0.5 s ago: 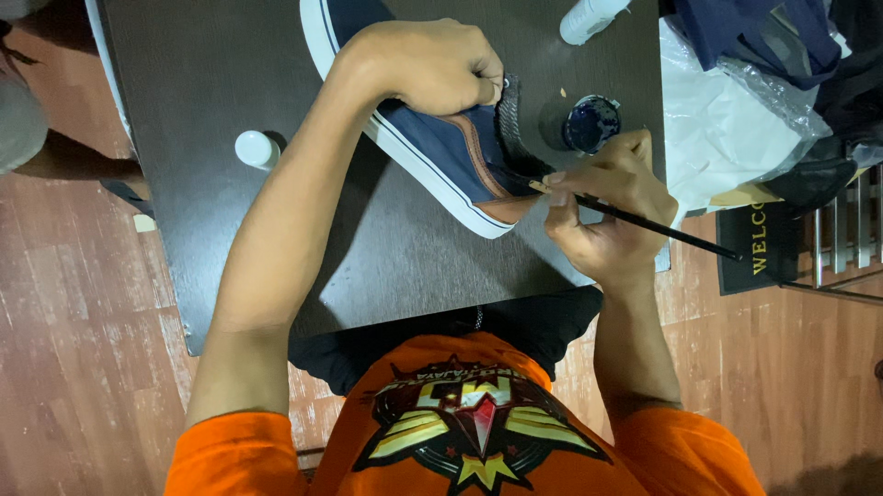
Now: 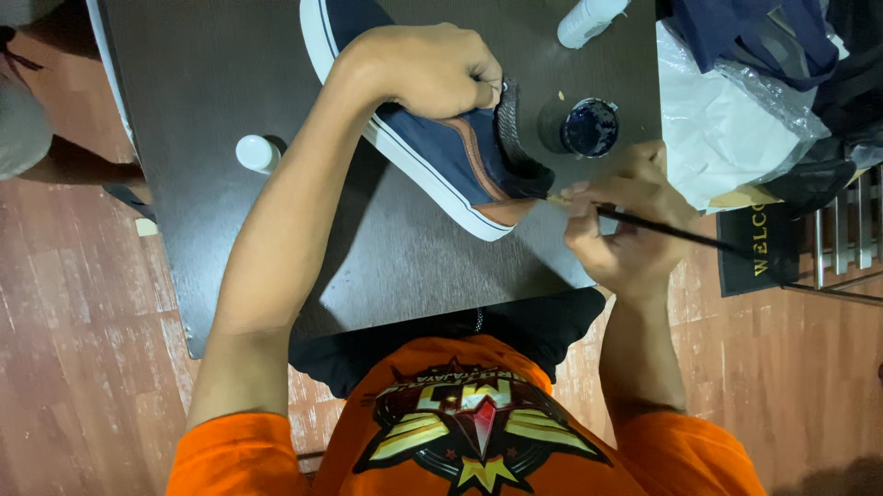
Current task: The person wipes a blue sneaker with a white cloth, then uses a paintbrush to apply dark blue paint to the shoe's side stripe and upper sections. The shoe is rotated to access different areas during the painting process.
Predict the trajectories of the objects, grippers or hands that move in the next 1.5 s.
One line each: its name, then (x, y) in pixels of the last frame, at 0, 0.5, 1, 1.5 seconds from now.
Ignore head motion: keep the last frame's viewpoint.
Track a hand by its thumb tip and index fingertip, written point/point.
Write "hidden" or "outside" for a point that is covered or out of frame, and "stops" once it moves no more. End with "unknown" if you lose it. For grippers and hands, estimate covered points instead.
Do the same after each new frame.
black-handled paintbrush: (632, 220) (645, 165) (650, 179) (628, 155)
left hand: (487, 94)/(454, 104) (480, 97)/(451, 111) (491, 100)/(464, 121) (489, 102)/(462, 121)
right hand: (579, 187)/(579, 190) (586, 151)/(593, 148) (591, 172)/(594, 167) (571, 155)/(573, 153)

